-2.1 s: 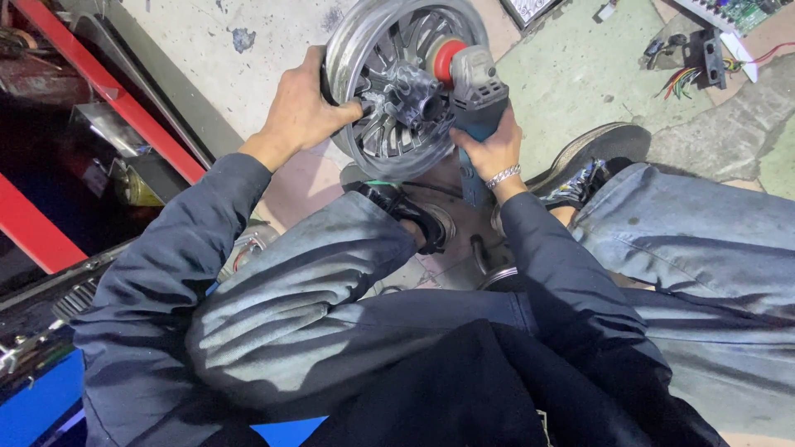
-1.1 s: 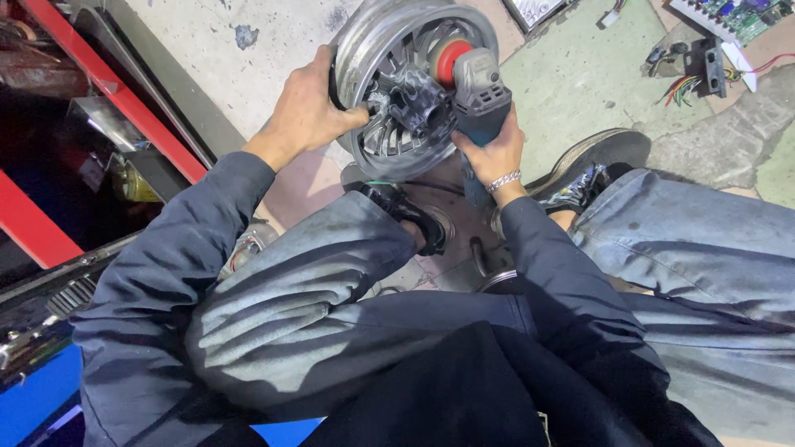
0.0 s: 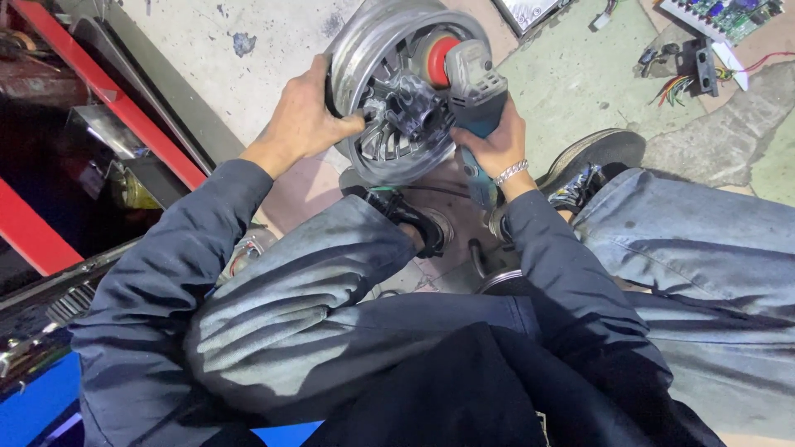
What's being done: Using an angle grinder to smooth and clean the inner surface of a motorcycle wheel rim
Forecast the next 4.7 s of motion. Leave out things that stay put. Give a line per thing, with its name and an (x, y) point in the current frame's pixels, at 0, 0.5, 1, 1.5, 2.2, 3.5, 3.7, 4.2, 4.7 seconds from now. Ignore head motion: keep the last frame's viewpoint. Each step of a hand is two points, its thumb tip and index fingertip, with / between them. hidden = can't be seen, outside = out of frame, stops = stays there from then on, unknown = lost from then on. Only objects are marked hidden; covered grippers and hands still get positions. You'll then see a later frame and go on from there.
left hand: (357, 119)/(330, 62) (356, 116)/(330, 58) (356, 116)/(330, 52) (352, 114)/(328, 58) (361, 115)/(337, 53) (361, 104)/(341, 52) (362, 103)/(340, 53) (365, 104)/(352, 57) (368, 101)/(350, 57)

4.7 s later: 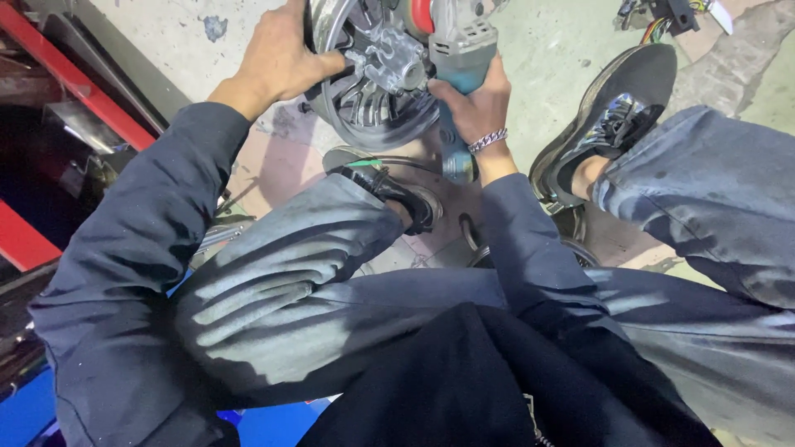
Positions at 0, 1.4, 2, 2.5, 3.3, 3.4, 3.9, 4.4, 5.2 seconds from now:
blue angle grinder with red brush: (460, 70) (443, 64) (481, 67) (469, 69) (464, 68) (465, 68) (465, 68) (460, 69) (472, 67)
left hand: (336, 60)/(313, 14) (351, 56)/outside (338, 52)/(308, 5) (347, 59)/(316, 6) (351, 62)/(320, 11) (351, 63)/(319, 9) (352, 63)/(320, 13) (352, 64)/(319, 14) (350, 55)/(325, 17)
right hand: (432, 84)/(466, 44) (412, 88)/(449, 44) (458, 80)/(486, 50) (446, 80)/(471, 45) (440, 77)/(465, 46) (440, 77)/(465, 45) (439, 76)/(465, 46) (434, 76)/(463, 45) (450, 70)/(471, 51)

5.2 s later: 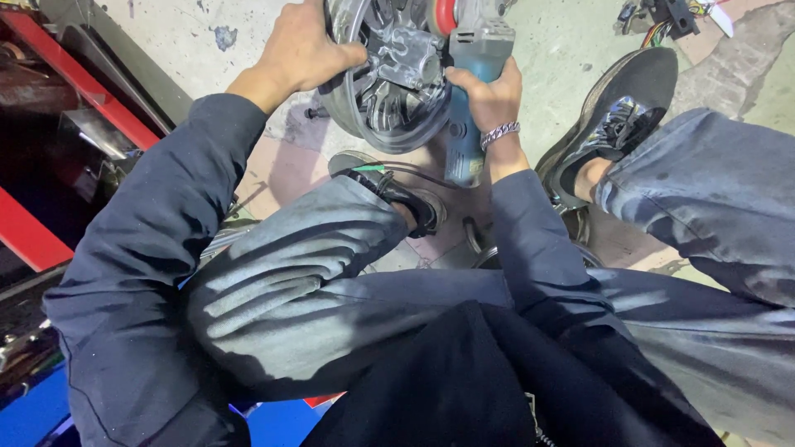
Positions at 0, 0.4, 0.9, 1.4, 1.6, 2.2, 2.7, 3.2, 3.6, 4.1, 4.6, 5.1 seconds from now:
silver spoked wheel rim: (393, 56) (392, 54) (393, 54) (390, 55) (391, 55) (391, 56) (389, 59) (389, 57) (390, 59) (378, 57) (371, 48) (369, 43)
blue angle grinder with red brush: (476, 68) (470, 65) (469, 64) (467, 65) (469, 67) (468, 68) (478, 81) (469, 112) (469, 120) (459, 129) (436, 153) (401, 152)
left hand: (356, 54)/(332, 16) (362, 55)/(334, 19) (360, 56)/(326, 13) (361, 58)/(326, 8) (360, 58)/(325, 20) (361, 58)/(325, 13) (353, 57)/(328, 23) (351, 55)/(328, 31) (348, 56)/(320, 20) (331, 52)/(303, 31) (326, 46)/(302, 28) (339, 61)/(308, 30)
right hand: (454, 71)/(475, 53) (449, 65)/(473, 47) (448, 66)/(472, 48) (444, 65)/(471, 48) (447, 65)/(471, 49) (449, 65)/(472, 49) (458, 82)/(477, 67) (454, 116)/(470, 101) (453, 123)/(466, 109) (438, 138)/(463, 115) (422, 169)/(441, 136) (387, 173)/(405, 137)

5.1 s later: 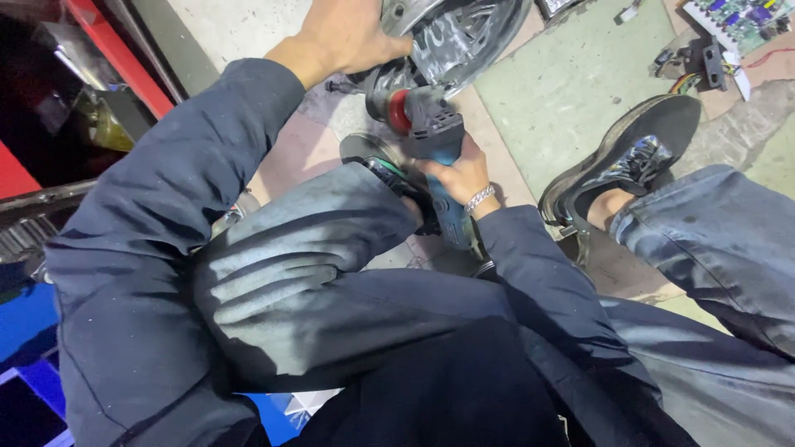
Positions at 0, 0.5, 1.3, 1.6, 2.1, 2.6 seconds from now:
silver spoked wheel rim: (441, 34) (417, 31) (418, 29) (418, 29) (432, 26) (443, 20)
blue angle grinder with red brush: (439, 149) (434, 137) (442, 130) (449, 133) stops
left hand: (407, 44)/(382, 6) (374, 25)/outside (387, 18)/outside (379, 23)/outside (404, 27)/outside (417, 39)/outside
right hand: (422, 166)/(444, 136) (418, 144)/(436, 127) (425, 135)/(442, 123) (434, 138)/(445, 124) stops

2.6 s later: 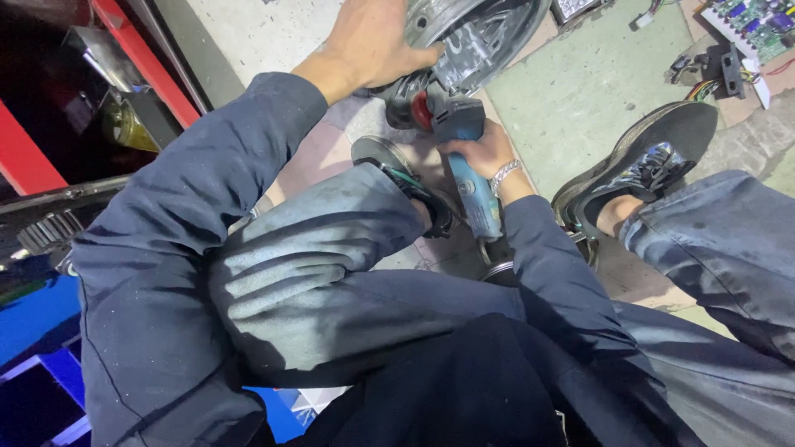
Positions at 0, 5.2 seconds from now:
blue angle grinder with red brush: (461, 142) (478, 135)
right hand: (445, 149)/(460, 135) (459, 137)/(475, 125)

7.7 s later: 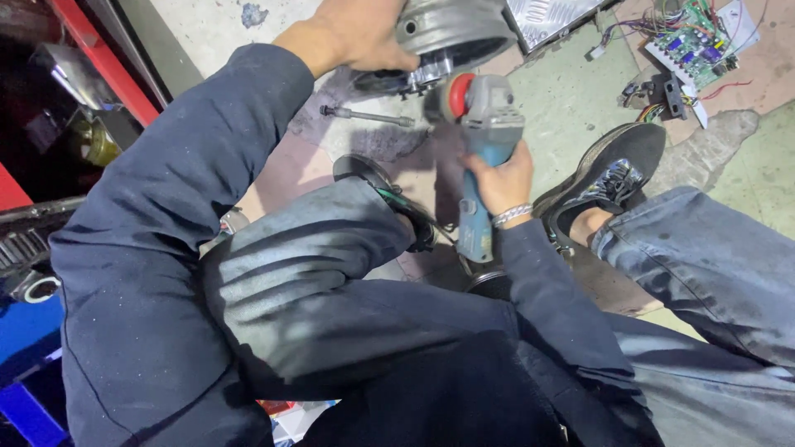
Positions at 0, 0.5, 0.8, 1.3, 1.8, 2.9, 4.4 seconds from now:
silver spoked wheel rim: (437, 34) (440, 34) (454, 22) (460, 14) (461, 18) (456, 17) (476, 31)
blue angle grinder with red brush: (488, 148) (488, 125) (487, 106) (482, 92) (487, 99) (488, 95) (461, 116)
left hand: (409, 61)/(396, 14) (420, 63)/(398, 27) (449, 55)/(421, 33) (464, 39)/(452, 28) (472, 40)/(452, 23) (469, 44)/(445, 22) (488, 13)/outside
right hand: (467, 159)/(492, 139) (467, 136)/(498, 111) (466, 112)/(500, 88) (460, 99)/(499, 64) (467, 109)/(504, 83) (466, 100)/(502, 69) (453, 149)/(479, 112)

